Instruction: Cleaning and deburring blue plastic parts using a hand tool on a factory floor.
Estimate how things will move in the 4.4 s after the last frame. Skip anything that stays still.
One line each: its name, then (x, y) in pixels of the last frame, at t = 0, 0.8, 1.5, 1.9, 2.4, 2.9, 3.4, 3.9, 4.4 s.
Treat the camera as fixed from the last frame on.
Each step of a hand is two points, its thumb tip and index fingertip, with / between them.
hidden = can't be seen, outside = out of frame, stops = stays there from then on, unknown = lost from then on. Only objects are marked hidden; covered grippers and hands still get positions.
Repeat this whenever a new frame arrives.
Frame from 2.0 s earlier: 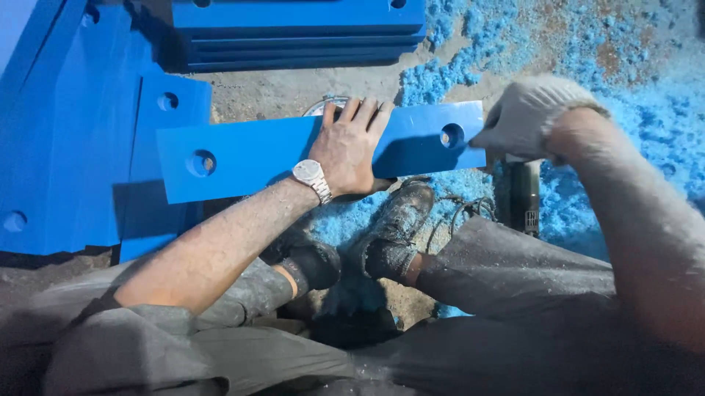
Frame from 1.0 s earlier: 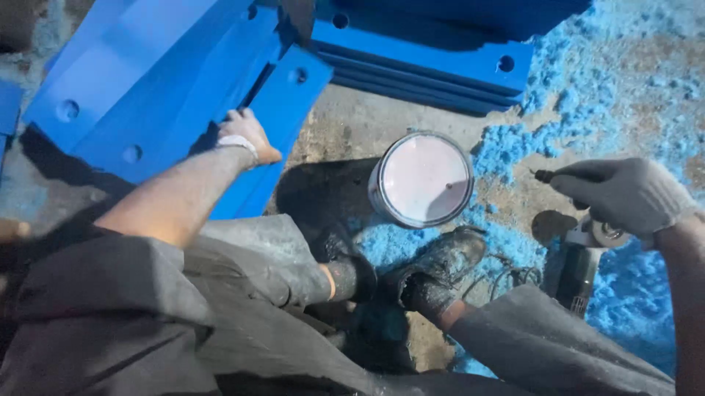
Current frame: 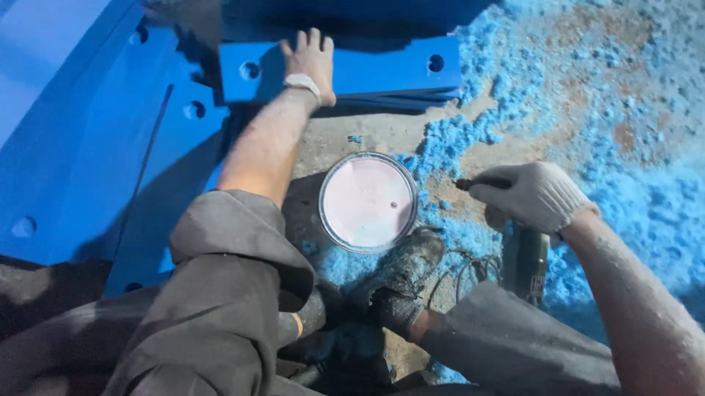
blue plastic plate with two holes: (342, 68) (339, 199) (348, 193) (347, 193) (348, 191) (344, 188) (349, 192) (348, 191) (355, 199)
black-handled deburring tool: (468, 185) (492, 174) (484, 177) (491, 172) (496, 192) (463, 186) (487, 169) (508, 179) (501, 177)
left hand: (332, 102)/(328, 36) (318, 224)/(308, 149) (387, 218)/(395, 147) (385, 215)/(401, 145) (389, 219)/(404, 142) (385, 195)/(410, 141) (401, 229)/(413, 143) (396, 231)/(411, 152) (399, 197)/(389, 129)
right hand: (475, 192)/(481, 185) (502, 186)/(497, 160) (489, 184)/(486, 171) (496, 177)/(497, 168) (497, 198)/(505, 200) (480, 184)/(487, 183) (486, 171)/(508, 161) (527, 186)/(526, 176) (515, 188)/(520, 171)

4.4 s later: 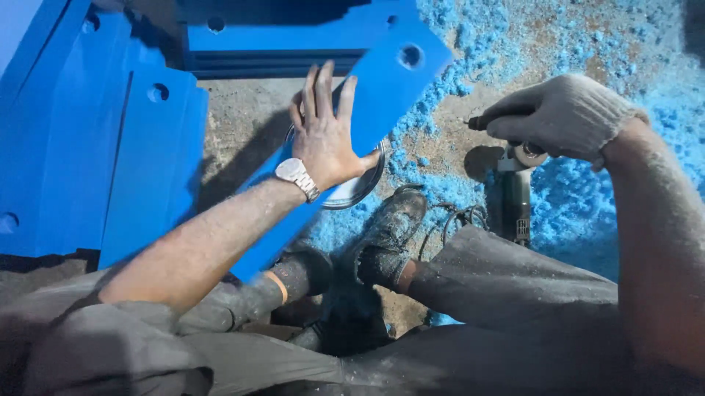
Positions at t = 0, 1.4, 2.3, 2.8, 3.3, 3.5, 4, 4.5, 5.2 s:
blue plastic plate with two holes: (328, 156) (319, 143) (322, 149) (280, 150) (139, 163) (135, 173) stops
blue plastic plate with two holes: (300, 27) (300, 27) (300, 27) (300, 27) (300, 27) (300, 27) (300, 27) (318, 40) (328, 63)
black-handled deburring tool: (479, 123) (464, 151) (477, 133) (478, 107) (476, 112) (461, 126) (462, 139) (462, 131) (471, 100)
left hand: (379, 157)/(360, 84) (364, 184)/(379, 97) (365, 183)/(381, 102) (310, 189)/(326, 99) (193, 172)/(129, 116) (229, 142)/(208, 115) (282, 68)/(251, 12) (312, 89)/(297, 25) (313, 117)/(301, 34)
right hand: (493, 132)/(498, 115) (472, 156)/(489, 168) (479, 134)/(499, 141) (492, 111)/(503, 100) (490, 122)/(502, 109) (474, 135)/(484, 124) (473, 150)/(481, 138) (473, 141)/(477, 130) (487, 112)/(501, 98)

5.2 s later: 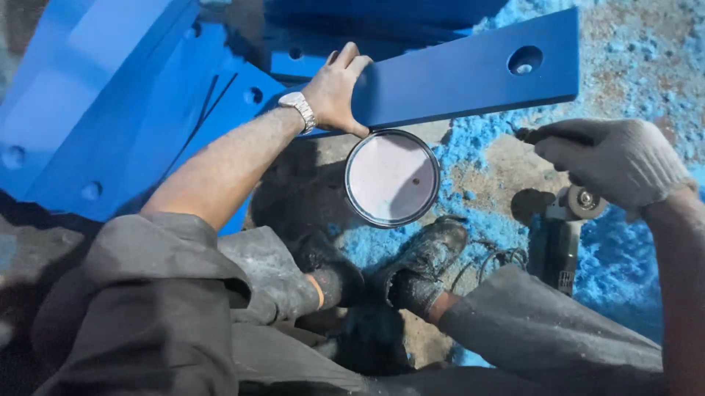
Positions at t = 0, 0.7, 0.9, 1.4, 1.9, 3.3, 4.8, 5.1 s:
blue plastic plate with two holes: (402, 88) (411, 104) (410, 167) (393, 162) (392, 164) (387, 161) (367, 159) (368, 157)
black-handled deburring tool: (528, 135) (552, 133) (551, 174) (532, 159) (525, 154) (512, 152) (522, 152) (515, 151)
left hand: (364, 133)/(365, 56) (350, 145)/(357, 61) (359, 198)/(376, 122) (392, 204)/(403, 124) (421, 194)/(454, 125) (437, 206)/(458, 125) (413, 196)/(446, 129) (410, 192)/(436, 118)
right hand: (544, 149)/(559, 136) (579, 150)/(581, 136) (574, 184)/(574, 165) (540, 163)/(542, 155) (534, 159)/(541, 158) (514, 149)/(534, 138) (531, 159)/(536, 141) (522, 156)/(528, 143)

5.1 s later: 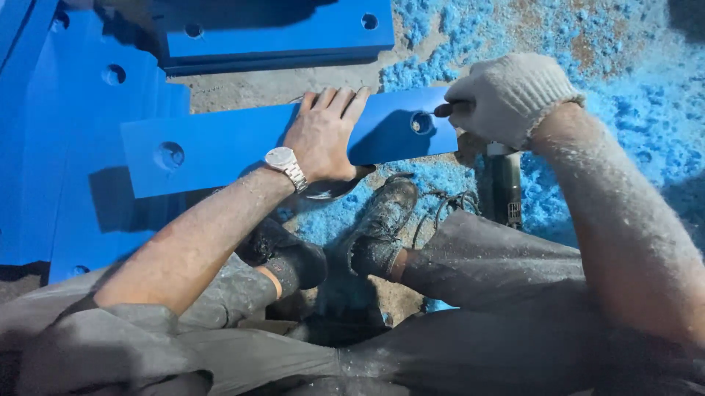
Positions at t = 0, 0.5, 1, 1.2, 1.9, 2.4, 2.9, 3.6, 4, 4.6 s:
blue plastic plate with two holes: (294, 140) (291, 140) (293, 138) (294, 139) (297, 141) (297, 145) (135, 149) (90, 168) stops
blue plastic plate with two holes: (281, 27) (281, 27) (281, 27) (281, 27) (281, 27) (281, 27) (281, 27) (281, 27) (293, 49) (293, 44)
black-handled deburring tool: (445, 110) (451, 115) (435, 138) (440, 134) (458, 122) (465, 86) (455, 99) (412, 131) (419, 133) (468, 72)
left hand: (352, 170)/(362, 87) (347, 168)/(364, 87) (355, 159)/(365, 87) (369, 167)/(367, 89) (374, 171)/(371, 87) (336, 181)/(345, 93) (187, 157)/(129, 83) (259, 84)/(232, 30) (286, 109)/(264, 38) (292, 102)/(255, 34)
right hand: (453, 115)/(457, 100) (452, 118)/(474, 131) (449, 138)/(473, 153) (426, 127)/(450, 134) (454, 125)/(485, 107) (477, 90)/(492, 80) (465, 106)/(482, 92) (424, 137)/(428, 129) (431, 140)/(434, 130) (488, 85)/(490, 68)

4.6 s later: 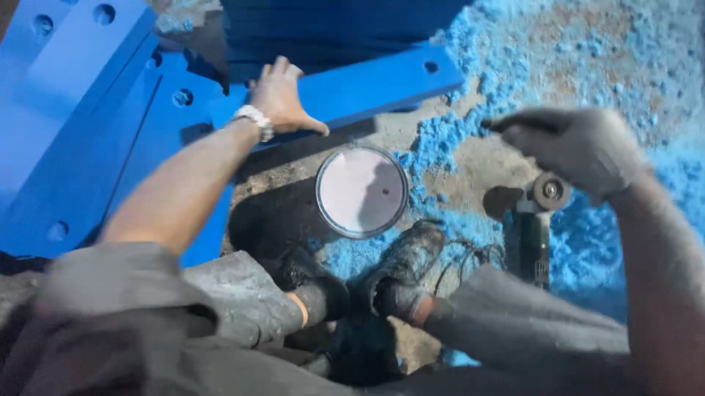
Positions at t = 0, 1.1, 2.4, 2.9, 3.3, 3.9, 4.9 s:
blue plastic plate with two holes: (336, 96) (349, 187) (344, 188) (348, 188) (345, 187) (369, 196) (347, 188)
black-handled deburring tool: (493, 124) (472, 167) (484, 189) (451, 177) (473, 160) (506, 142) (471, 159)
left hand: (325, 136)/(298, 73) (378, 209)/(393, 140) (385, 215)/(405, 139) (399, 220)/(407, 136) (397, 217)/(407, 136) (379, 291)/(417, 238) (378, 212)/(404, 135)
right hand: (512, 139)/(515, 122) (482, 177)/(478, 160) (485, 191)/(501, 198) (455, 174)/(482, 181) (470, 158)/(495, 158) (527, 149)/(539, 137) (474, 163)/(492, 160)

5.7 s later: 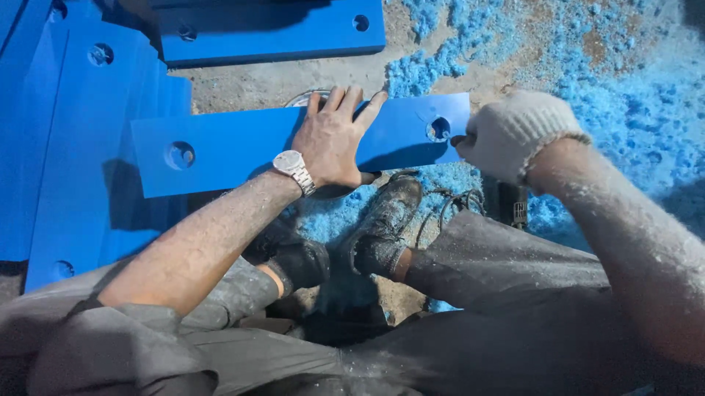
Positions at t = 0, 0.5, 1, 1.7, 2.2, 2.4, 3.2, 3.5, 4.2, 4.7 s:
blue plastic plate with two holes: (306, 143) (309, 143) (310, 143) (311, 145) (306, 145) (309, 145) (81, 130) (68, 154) stops
blue plastic plate with two holes: (273, 29) (273, 29) (273, 29) (273, 29) (273, 29) (273, 29) (273, 29) (273, 29) (273, 29) (312, 34)
black-handled deburring tool: (459, 141) (436, 117) (471, 136) (442, 114) (468, 110) (493, 84) (472, 107) (461, 124) (457, 142) (472, 107)
left hand: (358, 181)/(379, 91) (370, 176)/(388, 93) (379, 185)/(385, 92) (369, 178)/(388, 92) (379, 182)/(382, 90) (350, 185)/(370, 97) (168, 136)/(92, 87) (243, 120)/(236, 94) (282, 93)/(269, 31) (303, 90)/(293, 10)
right hand: (462, 147)/(486, 151) (433, 114)/(461, 119) (471, 128)/(500, 129) (440, 111)/(454, 91) (475, 104)/(508, 85) (515, 79)/(530, 70) (490, 103)/(501, 94) (476, 120)/(491, 109) (471, 141)/(482, 133) (497, 104)/(503, 95)

